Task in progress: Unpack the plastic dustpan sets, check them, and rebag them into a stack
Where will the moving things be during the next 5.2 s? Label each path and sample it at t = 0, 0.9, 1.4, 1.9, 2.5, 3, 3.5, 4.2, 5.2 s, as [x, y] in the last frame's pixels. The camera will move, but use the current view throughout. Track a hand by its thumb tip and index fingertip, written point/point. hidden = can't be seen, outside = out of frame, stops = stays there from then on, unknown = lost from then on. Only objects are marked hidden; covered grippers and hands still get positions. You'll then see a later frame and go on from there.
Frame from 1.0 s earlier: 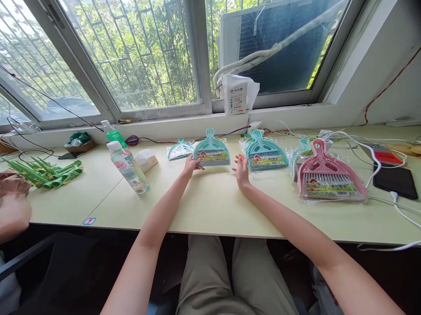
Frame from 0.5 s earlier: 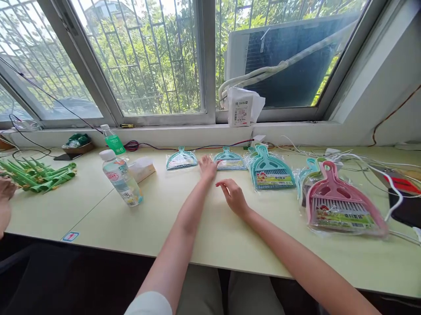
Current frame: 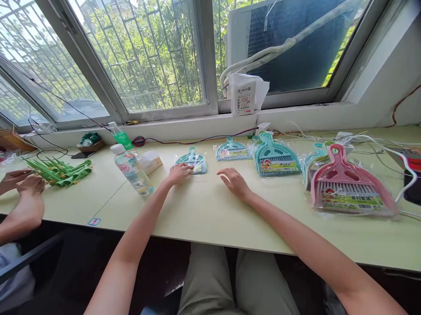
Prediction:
teal dustpan: [192, 162] [216, 152] [222, 162] [224, 167] [211, 160] [222, 168] [211, 170] [207, 178] [225, 188]
teal hand brush: [192, 163] [216, 154] [222, 164] [225, 167] [213, 165] [224, 177] [249, 177] [237, 184] [225, 190]
colorful paper label: [193, 169] [218, 165] [225, 172] [228, 174] [234, 180] [233, 196] stops
clear plastic bag: [191, 164] [215, 157] [218, 166] [202, 167] [180, 168] stops
left hand: [192, 171]/[193, 169] [210, 161]/[205, 157] [208, 160]/[214, 162] unknown
right hand: [221, 177]/[216, 176] [237, 164]/[238, 159] [232, 167]/[236, 164] [233, 168]/[238, 166] [236, 174]/[234, 173] [229, 167]/[227, 163] [247, 154]/[247, 167] [237, 168]/[239, 168] [224, 171]/[225, 170]

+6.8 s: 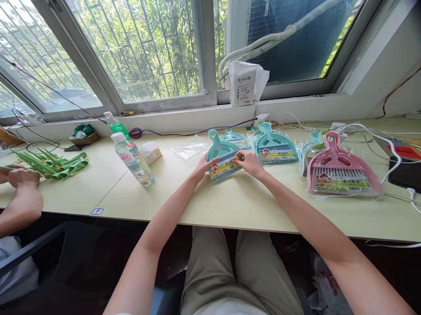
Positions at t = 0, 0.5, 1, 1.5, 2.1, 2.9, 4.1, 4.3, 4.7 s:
teal dustpan: [222, 156] [218, 149] [227, 151] [219, 162] [219, 157] [224, 152] [233, 143] [232, 144] [228, 146]
teal hand brush: [222, 157] [220, 150] [228, 153] [221, 163] [221, 158] [225, 154] [233, 145] [232, 146] [230, 148]
colorful paper label: [225, 165] [222, 155] [232, 158] [227, 166] [224, 163] [228, 159] [236, 152] [236, 152] [232, 155]
clear plastic bag: [189, 151] [189, 151] [189, 150] [187, 153] [198, 139] [211, 136] [229, 143] [228, 144] [226, 146]
left hand: [219, 157]/[217, 154] [216, 157]/[212, 148] [199, 152]/[198, 146] [193, 160]/[193, 159] [197, 152]/[201, 152] [207, 154]/[212, 155] [236, 168]/[233, 156] [233, 163]/[218, 150] [224, 156]/[204, 145]
right hand: [233, 160]/[234, 159] [239, 149]/[246, 145] [234, 158]/[236, 155] [229, 164]/[229, 161] [226, 161]/[228, 158] [230, 158]/[233, 156] [238, 154]/[241, 153] [236, 155]/[240, 154] [234, 155]/[237, 154]

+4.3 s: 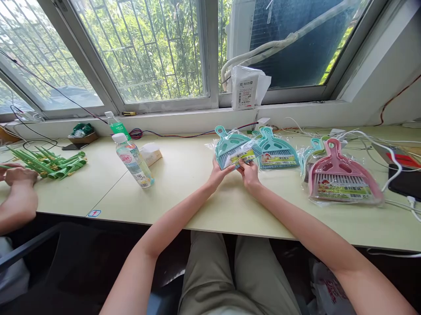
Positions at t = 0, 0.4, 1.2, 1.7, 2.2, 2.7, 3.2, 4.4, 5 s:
teal dustpan: [234, 148] [230, 149] [232, 150] [232, 149] [230, 148] [230, 148] [223, 148] [226, 153] [233, 150]
teal hand brush: [234, 150] [231, 151] [233, 152] [234, 150] [231, 150] [231, 150] [224, 150] [227, 155] [234, 151]
colorful paper label: [239, 157] [235, 159] [236, 160] [236, 158] [234, 157] [234, 158] [227, 158] [228, 162] [234, 159]
clear plastic bag: [233, 149] [230, 150] [232, 151] [233, 151] [230, 150] [230, 150] [224, 151] [227, 156] [235, 152]
left hand: [235, 166]/[220, 153] [226, 159]/[206, 148] [225, 160]/[214, 150] [231, 163]/[229, 159] [230, 162]/[228, 158] [230, 164]/[227, 157] [221, 160]/[217, 156] [221, 165]/[222, 166] [227, 174]/[210, 145]
right hand: [238, 159]/[242, 157] [236, 159]/[239, 157] [236, 159]/[239, 158] [238, 156]/[240, 155] [237, 156]/[239, 155] [236, 158]/[238, 156] [241, 154]/[238, 158] [239, 158]/[242, 149] [247, 154]/[252, 152]

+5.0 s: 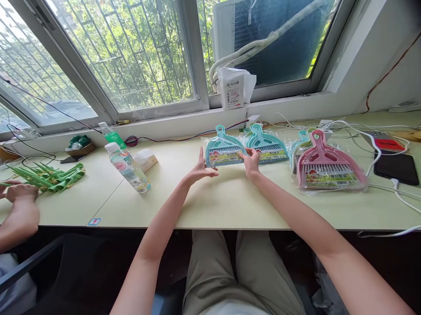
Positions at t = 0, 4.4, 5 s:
teal dustpan: [224, 149] [230, 137] [230, 137]
clear plastic bag: [224, 151] [234, 138] [234, 138]
pink dustpan: [326, 165] [231, 152] [229, 152]
pink hand brush: [326, 168] [231, 154] [229, 154]
colorful paper label: [329, 179] [233, 164] [229, 164]
clear plastic bag: [328, 171] [232, 157] [230, 156]
right hand: [239, 151]/[244, 149] [243, 137]/[247, 141] [243, 143]/[244, 147]

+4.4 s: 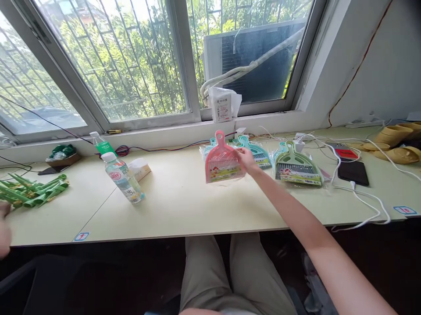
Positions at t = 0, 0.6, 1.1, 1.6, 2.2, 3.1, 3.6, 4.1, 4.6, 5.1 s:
pink dustpan: [223, 162] [221, 162] [206, 158] [210, 160] [210, 168] [208, 161] [203, 161] [217, 169] [212, 170] [203, 179]
pink hand brush: [223, 164] [221, 163] [207, 160] [211, 162] [212, 168] [210, 164] [205, 163] [217, 170] [224, 173] [233, 184]
colorful paper label: [225, 172] [230, 171] [213, 166] [216, 168] [218, 172] [228, 167] [231, 182] stops
clear plastic bag: [224, 166] [220, 166] [207, 162] [211, 163] [208, 168] [169, 168] stops
right hand: [233, 149]/[236, 152] [233, 154]/[234, 157] [215, 168]/[216, 174] [221, 166]/[222, 164] [218, 169]/[221, 163] [224, 166]/[223, 163] [222, 166]/[219, 154] [216, 167]/[218, 164] [224, 159]/[224, 164] [230, 170]/[233, 173]

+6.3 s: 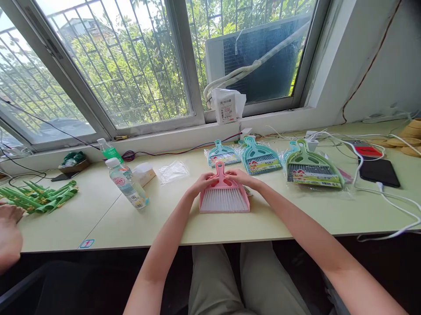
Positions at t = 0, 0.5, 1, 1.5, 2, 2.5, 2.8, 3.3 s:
pink dustpan: [224, 193] [223, 194] [216, 178] [206, 168] [207, 169] [208, 172] [213, 171] [215, 169]
pink hand brush: [224, 195] [223, 196] [217, 180] [208, 171] [209, 172] [210, 174] [214, 172] [216, 171]
colorful paper label: [238, 186] [238, 186] [238, 186] [241, 195] [239, 198] [225, 204] [216, 177] [216, 180]
left hand: [221, 177]/[220, 179] [222, 178]/[217, 182] [210, 173]/[212, 171] [200, 167]/[200, 167] [202, 168]/[201, 166] [204, 169]/[202, 167] [208, 169]/[210, 167] [215, 179]/[213, 167]
right hand: [224, 176]/[221, 177] [220, 180]/[219, 178] [230, 171]/[225, 168] [226, 186]/[221, 181] [225, 189]/[215, 187] [226, 188]/[225, 188] [226, 172]/[228, 171] [230, 170]/[230, 166]

